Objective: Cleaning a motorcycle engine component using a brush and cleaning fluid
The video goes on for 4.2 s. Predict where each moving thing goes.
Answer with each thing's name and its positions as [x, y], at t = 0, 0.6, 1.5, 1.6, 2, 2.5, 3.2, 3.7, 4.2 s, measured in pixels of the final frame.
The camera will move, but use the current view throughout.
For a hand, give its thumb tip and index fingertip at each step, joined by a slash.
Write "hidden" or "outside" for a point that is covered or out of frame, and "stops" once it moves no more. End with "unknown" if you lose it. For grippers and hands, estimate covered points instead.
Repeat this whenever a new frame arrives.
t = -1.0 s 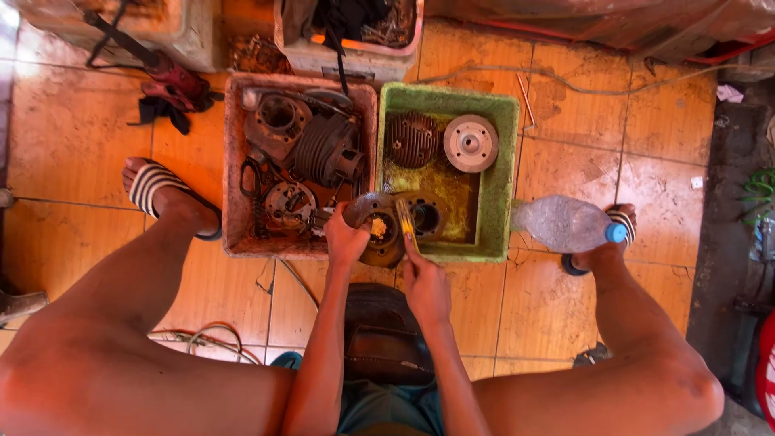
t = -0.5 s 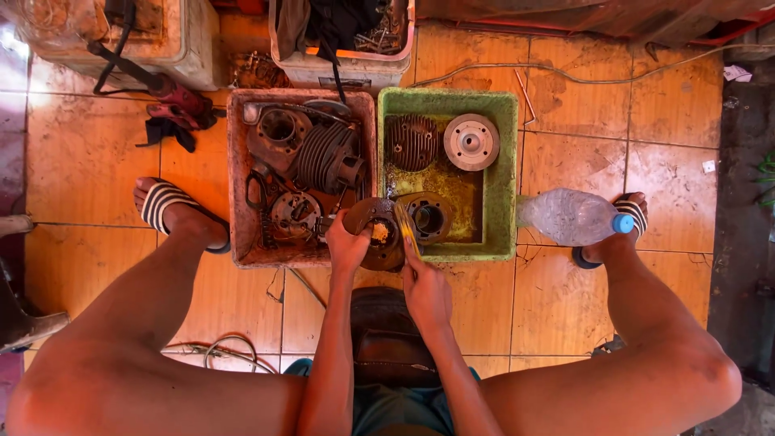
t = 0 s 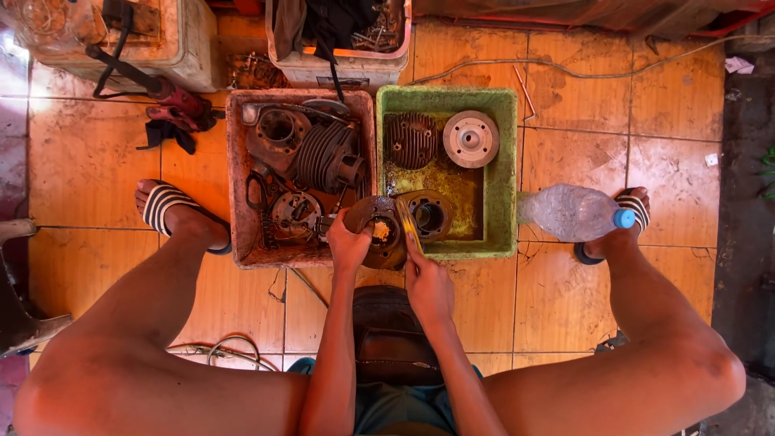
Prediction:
yellow-handled wire brush: [411, 234] [414, 221] [413, 242] [410, 222] [412, 238] [413, 235] [414, 220] [408, 210] [408, 204]
right hand: [410, 262]/[409, 232] [410, 244]/[410, 218] [413, 271]/[410, 247] [407, 248]/[406, 225] [412, 265]/[409, 240] [413, 262]/[410, 236] [411, 246]/[409, 220] [413, 231]/[404, 223] [419, 215]/[407, 206]

